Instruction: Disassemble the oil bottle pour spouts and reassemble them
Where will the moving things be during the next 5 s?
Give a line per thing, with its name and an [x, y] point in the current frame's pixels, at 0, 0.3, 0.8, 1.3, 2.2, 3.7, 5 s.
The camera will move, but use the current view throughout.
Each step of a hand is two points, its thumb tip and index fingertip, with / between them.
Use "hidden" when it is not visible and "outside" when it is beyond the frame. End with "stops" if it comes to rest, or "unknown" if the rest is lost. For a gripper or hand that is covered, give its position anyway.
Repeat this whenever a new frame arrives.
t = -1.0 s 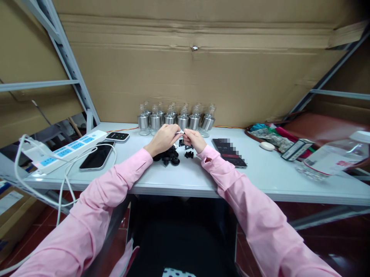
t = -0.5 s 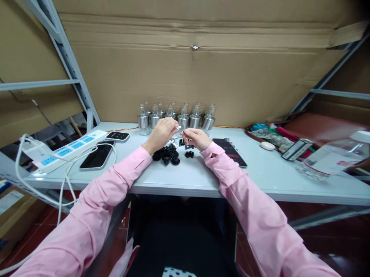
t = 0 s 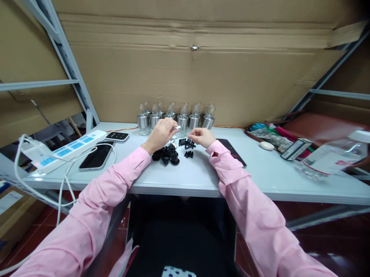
small black spout tip cap: [188, 135] [188, 145] [187, 149] [186, 151] [186, 152] hidden hidden
right hand: [187, 136]/[190, 138] [187, 147]/[189, 148] [186, 149]/[188, 150] [184, 150]/[187, 152] [182, 152]/[188, 151] [186, 125]/[184, 131] [181, 133]/[177, 127]

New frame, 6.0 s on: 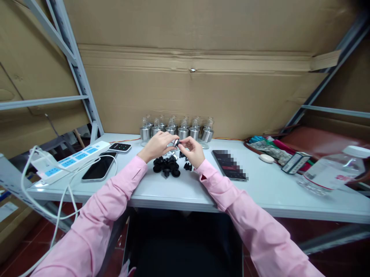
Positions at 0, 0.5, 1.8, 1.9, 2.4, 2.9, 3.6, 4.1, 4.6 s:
silver metal pour spout: [175, 142] [175, 142] [167, 138] [165, 140] [165, 145] hidden hidden hidden hidden
black plastic spout stopper: [178, 143] [178, 142] [187, 138] [187, 139] [182, 142] [168, 157] hidden hidden hidden
left hand: [176, 148]/[178, 140] [178, 148]/[177, 139] [168, 142]/[169, 137] [166, 144]/[167, 138] [166, 144]/[168, 142] [167, 146]/[167, 143] [166, 143]/[167, 142] [148, 132]/[135, 128] [155, 142]/[139, 129]
right hand: [179, 146]/[180, 144] [180, 146]/[178, 146] [191, 144]/[187, 141] [191, 144]/[188, 139] [185, 146]/[182, 141] [169, 159]/[168, 158] [177, 151]/[172, 151] [209, 128]/[217, 132] [194, 135]/[215, 129]

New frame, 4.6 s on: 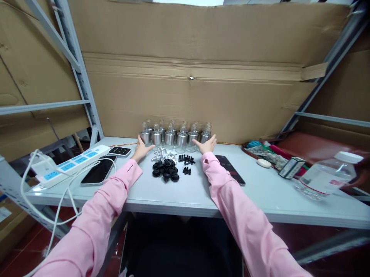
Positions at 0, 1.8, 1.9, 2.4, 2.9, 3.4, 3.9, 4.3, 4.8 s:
silver metal pour spout: hidden hidden hidden hidden hidden hidden [177, 154] [179, 147] [177, 146]
left hand: [154, 146]/[139, 134] [149, 136]/[139, 130] [147, 133]/[136, 127] [152, 149]/[153, 150] [156, 149]/[156, 152] [161, 145]/[155, 151] [162, 144]/[156, 151] [166, 146]/[165, 144] [177, 153]/[173, 144]
right hand: [193, 139]/[213, 134] [205, 127]/[223, 124] [207, 126]/[223, 120] [198, 147]/[197, 148] [198, 148]/[194, 150] [177, 155]/[175, 153] [178, 154]/[177, 154] [181, 148]/[182, 148] [181, 149]/[180, 149]

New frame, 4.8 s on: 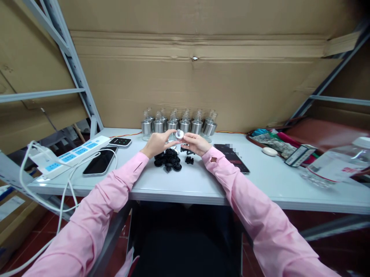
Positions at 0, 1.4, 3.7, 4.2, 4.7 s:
silver metal pour spout: [179, 135] [181, 139] hidden hidden [190, 156]
left hand: [180, 142]/[175, 133] [186, 145]/[186, 129] unknown

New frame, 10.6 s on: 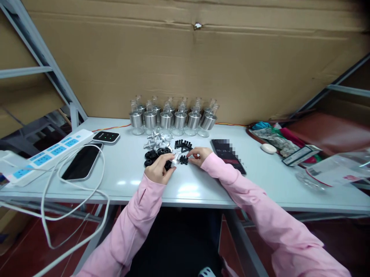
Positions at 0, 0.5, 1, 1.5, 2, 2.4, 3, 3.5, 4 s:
silver metal pour spout: [175, 161] [174, 159] [172, 154] [174, 154] [175, 157] [179, 150] [180, 150] [192, 138] [188, 140]
small black spout tip cap: [187, 157] [184, 146] [178, 146] [179, 147] [182, 149] [186, 145] [186, 144] [200, 134] [195, 137]
black plastic spout stopper: hidden hidden hidden hidden hidden hidden [165, 152] [184, 146] [183, 144]
left hand: [173, 166]/[174, 159] [173, 165]/[173, 157] [171, 163]/[171, 154] [173, 162]/[172, 154] [175, 164]/[175, 155] [170, 169]/[164, 154] [165, 153]/[163, 149] [181, 150]/[183, 151] [180, 153]/[182, 150]
right hand: [189, 160]/[186, 158] [184, 146]/[189, 146] [183, 145]/[181, 146] [182, 146]/[178, 146] [180, 150]/[175, 150] [182, 144]/[178, 146] [184, 143]/[179, 145] [199, 130]/[194, 135] [193, 134]/[189, 135]

